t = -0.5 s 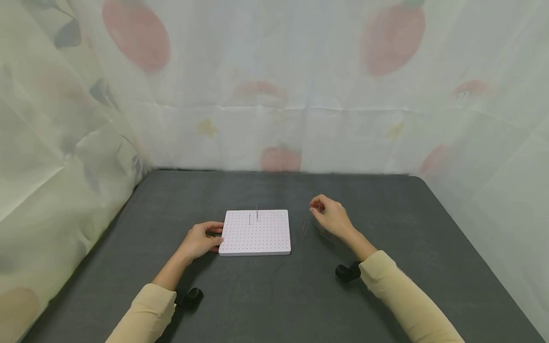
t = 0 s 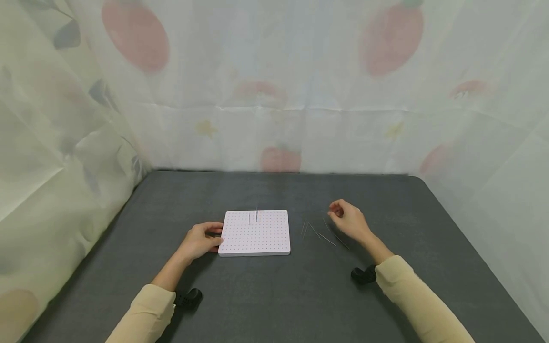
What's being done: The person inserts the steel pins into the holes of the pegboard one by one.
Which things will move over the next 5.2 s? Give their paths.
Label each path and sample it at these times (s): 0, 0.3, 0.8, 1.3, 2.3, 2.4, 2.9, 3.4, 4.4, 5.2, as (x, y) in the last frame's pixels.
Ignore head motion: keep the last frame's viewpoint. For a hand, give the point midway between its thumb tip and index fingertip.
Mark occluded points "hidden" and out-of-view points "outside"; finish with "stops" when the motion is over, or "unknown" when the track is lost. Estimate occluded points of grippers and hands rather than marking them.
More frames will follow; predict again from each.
thin steel pin: hidden hidden (337, 226) (338, 225) (336, 222) (336, 222) (335, 223) (335, 222) (317, 210) (300, 212)
right hand: (324, 212) (330, 217) (333, 223) (333, 224) (334, 225) (334, 224) (333, 225) (333, 223) (314, 210) (296, 207)

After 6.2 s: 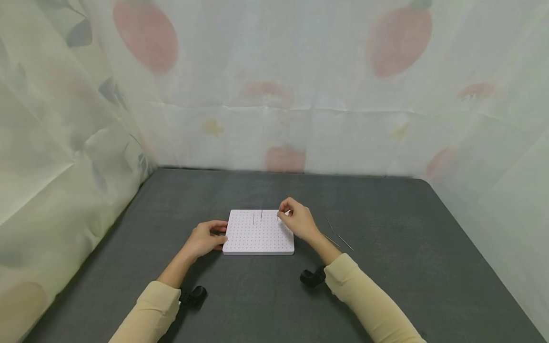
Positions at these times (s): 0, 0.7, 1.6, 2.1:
thin steel pin: (278, 216) (264, 221) (257, 221) (256, 222)
right hand: (273, 214) (260, 217) (253, 219) (252, 221)

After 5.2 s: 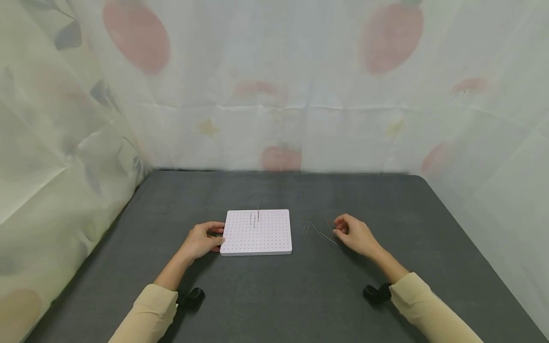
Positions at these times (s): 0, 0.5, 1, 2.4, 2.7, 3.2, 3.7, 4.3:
thin steel pin: (342, 239) (342, 239) (342, 239) (339, 235) (334, 230) (324, 224) (311, 219) (294, 218)
right hand: (330, 229) (335, 237) (335, 239) (332, 232) (328, 227) (317, 218) (306, 215) (289, 215)

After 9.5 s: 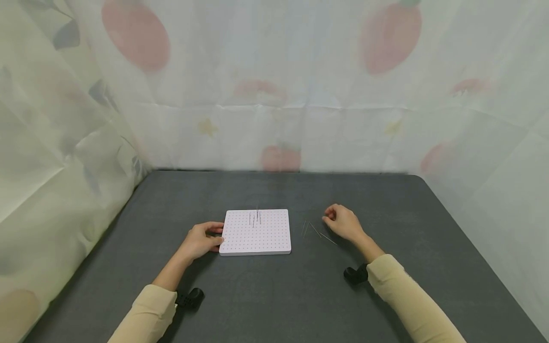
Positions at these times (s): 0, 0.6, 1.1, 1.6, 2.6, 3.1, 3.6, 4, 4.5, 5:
thin steel pin: (326, 224) (326, 224) (326, 222) (325, 221) (324, 220) (319, 214) (311, 211) (305, 208) (295, 207) (285, 208)
right hand: (319, 218) (320, 222) (321, 223) (322, 223) (322, 223) (316, 216) (307, 211) (301, 207) (291, 207) (280, 208)

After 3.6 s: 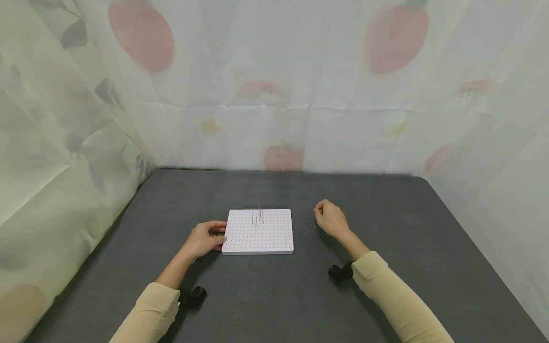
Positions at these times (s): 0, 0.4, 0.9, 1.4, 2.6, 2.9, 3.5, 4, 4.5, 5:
thin steel pin: (314, 212) (308, 209) (298, 208) (287, 208) (268, 214) stops
right hand: (310, 211) (304, 207) (294, 207) (282, 208) (264, 212) (263, 213) (262, 215) (264, 214) (277, 214) (296, 215)

